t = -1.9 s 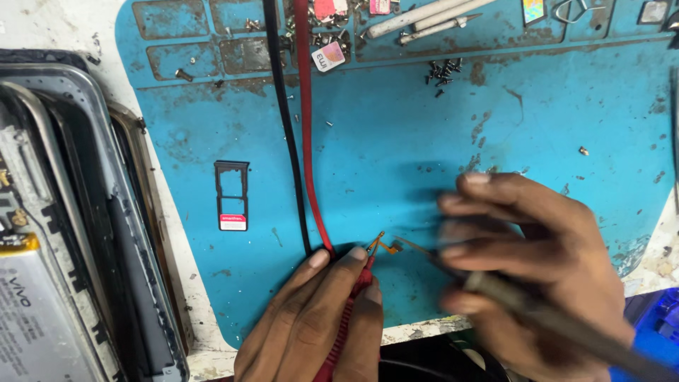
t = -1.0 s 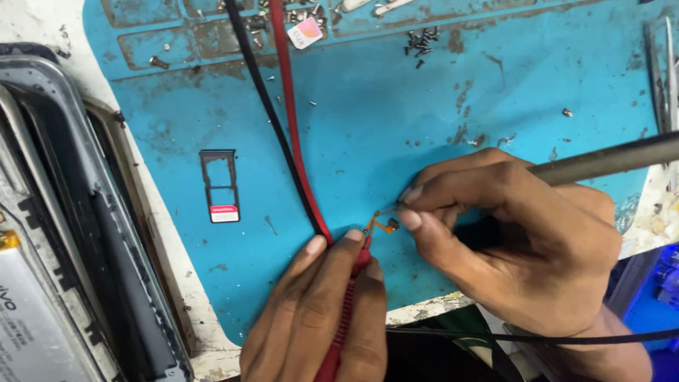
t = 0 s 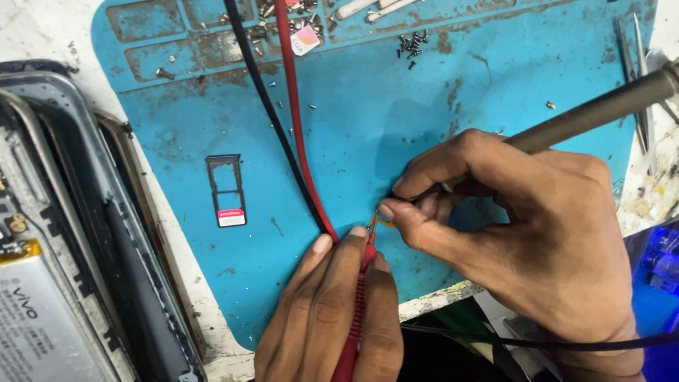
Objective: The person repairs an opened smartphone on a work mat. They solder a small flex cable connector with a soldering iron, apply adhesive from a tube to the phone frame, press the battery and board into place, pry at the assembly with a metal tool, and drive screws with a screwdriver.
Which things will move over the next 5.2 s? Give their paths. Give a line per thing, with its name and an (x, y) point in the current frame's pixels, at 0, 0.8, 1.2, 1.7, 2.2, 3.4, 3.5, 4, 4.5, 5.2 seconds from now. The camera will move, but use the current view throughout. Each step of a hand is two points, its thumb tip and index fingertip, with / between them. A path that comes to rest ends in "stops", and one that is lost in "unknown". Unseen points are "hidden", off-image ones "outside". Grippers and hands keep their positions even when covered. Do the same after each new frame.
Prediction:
grey-handled pointed probe tool: (536, 138) (532, 132) (529, 138) (530, 146) (529, 144) (524, 139) (523, 139) (523, 141) (522, 135) (522, 136)
left hand: (385, 276)/(379, 267) (384, 283)/(376, 273) (384, 280)/(378, 274) (380, 277)/(375, 276) (379, 263)/(372, 276) (376, 272)/(371, 277) (375, 272)/(370, 277) (377, 264)/(368, 275) (378, 263)/(371, 267) (379, 271)/(373, 270)
right hand: (391, 215)/(409, 190) (404, 211)/(415, 189) (402, 215)/(415, 191) (401, 211)/(416, 192) (394, 213)/(418, 188) (391, 213)/(412, 190) (391, 215)/(412, 193) (390, 216)/(413, 192) (393, 219)/(411, 190) (397, 216)/(411, 192)

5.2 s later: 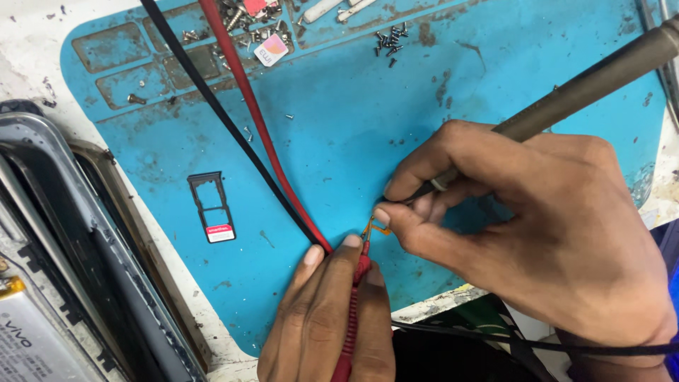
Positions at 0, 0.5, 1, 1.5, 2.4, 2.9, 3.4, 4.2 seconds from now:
red multimeter probe: (352, 308) (352, 307) (354, 309) (353, 310) (320, 365) hidden hidden hidden
grey-handled pointed probe tool: (522, 126) (521, 129) (518, 135) (517, 135) (641, 314) (442, 236) (436, 185) hidden
left hand: (380, 273)/(371, 275) (378, 274)/(369, 281) (378, 270)/(369, 284) (379, 275)/(370, 283) (334, 361)/(318, 350) outside (110, 362)/(120, 338) (169, 334)/outside
right hand: (391, 218)/(405, 193) (390, 221)/(404, 195) (390, 224)/(403, 196) (393, 227)/(411, 199) (455, 310)/(493, 285) (400, 235)/(398, 213) (378, 209)/(368, 192) unknown

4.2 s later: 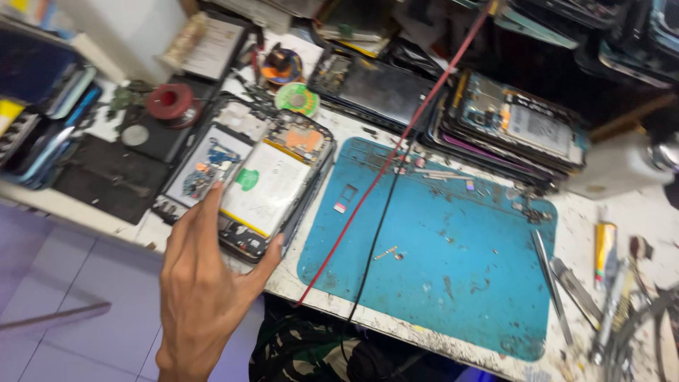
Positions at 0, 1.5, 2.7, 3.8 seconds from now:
opened smartphone with white battery: (271, 183) (271, 183) (274, 174) (469, 317)
left hand: (276, 243)/(214, 185) (279, 242)/(220, 190) (285, 249)/(195, 207) (371, 272)/(368, 246)

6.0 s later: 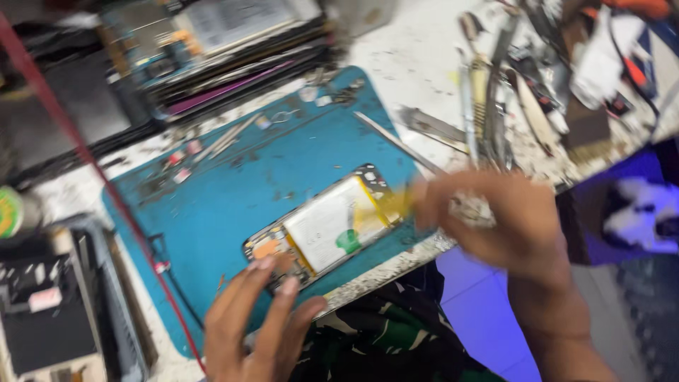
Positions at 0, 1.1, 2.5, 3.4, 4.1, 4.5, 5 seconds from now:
yellow adhesive tube: (398, 204) (407, 337) (310, 353) (339, 304) (447, 307) (475, 204) (397, 257)
small white tube cap: hidden (392, 348) hidden (269, 337) (369, 335) (424, 203) hidden
left hand: (318, 301)/(294, 275) (373, 341)/(346, 331) (268, 369)/(277, 339) (321, 345)/(286, 302) (362, 338)/(346, 276) (338, 316)/(286, 253) (314, 297)/(250, 231)
right hand: (425, 201)/(427, 182) (460, 323)/(446, 308) (366, 157)/(354, 135) (423, 186)/(423, 154) (420, 357)/(445, 316) (415, 214)/(447, 188) (381, 272)/(375, 254)

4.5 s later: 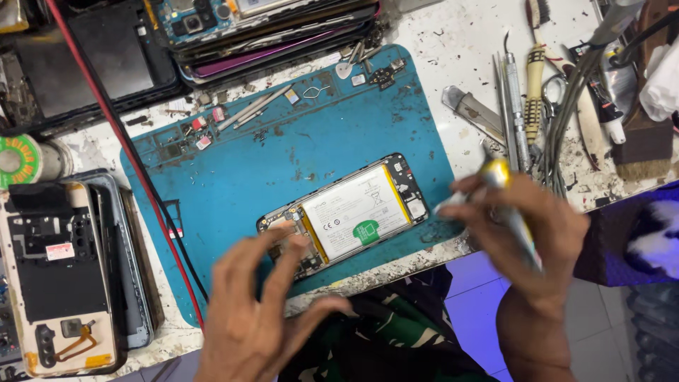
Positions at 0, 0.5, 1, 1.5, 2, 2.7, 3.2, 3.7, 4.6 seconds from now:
yellow adhesive tube: (511, 212) (416, 255) (443, 230) (503, 298) (453, 315) (429, 334) (431, 332) (440, 330) (455, 325)
left hand: (347, 306)/(302, 237) (324, 284)/(268, 210) (350, 279)/(297, 239) (358, 280)/(314, 241) (361, 284)/(325, 246) (358, 283)/(326, 250) (358, 284)/(324, 251) (357, 283)/(324, 253) (356, 281)/(316, 255)
right hand: (442, 213)/(483, 191) (396, 268)/(392, 249) (397, 243)/(414, 220) (527, 338)/(470, 272) (411, 305)/(445, 286) (406, 316)/(425, 303) (405, 315)/(428, 300) (408, 315)/(435, 301) (419, 310)/(455, 294)

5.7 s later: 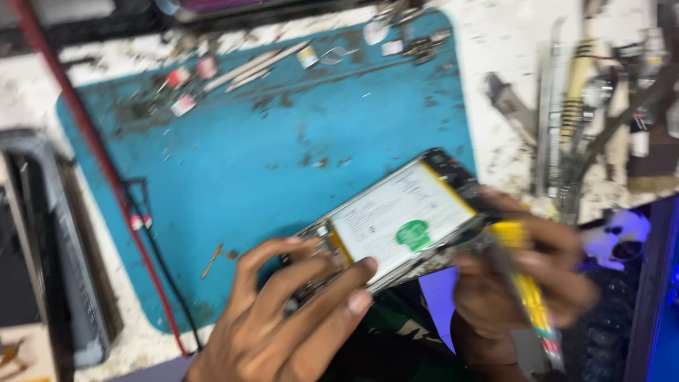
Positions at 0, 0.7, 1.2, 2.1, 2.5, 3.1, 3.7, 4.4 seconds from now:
opened smartphone with white battery: (387, 228) (343, 201) (350, 207) stops
yellow adhesive tube: (527, 292) (454, 277) (468, 352) (338, 286) (323, 302) (327, 342) (325, 343) (322, 337)
small white tube cap: hidden hidden hidden hidden (491, 254) (406, 339) (404, 332) (398, 325)
left hand: (353, 304)/(359, 286) (300, 286)/(314, 239) (362, 323)/(347, 309) (339, 289)/(356, 251) (345, 315)/(353, 272) (355, 362)/(361, 327) (355, 360)/(363, 330) (352, 353)/(362, 326)
right hand: (476, 239)/(532, 245) (430, 265)/(451, 248) (397, 375)/(410, 345) (504, 188)/(483, 144) (471, 238)/(487, 219) (417, 350)/(428, 311) (420, 341)/(426, 301) (415, 335)/(419, 295)

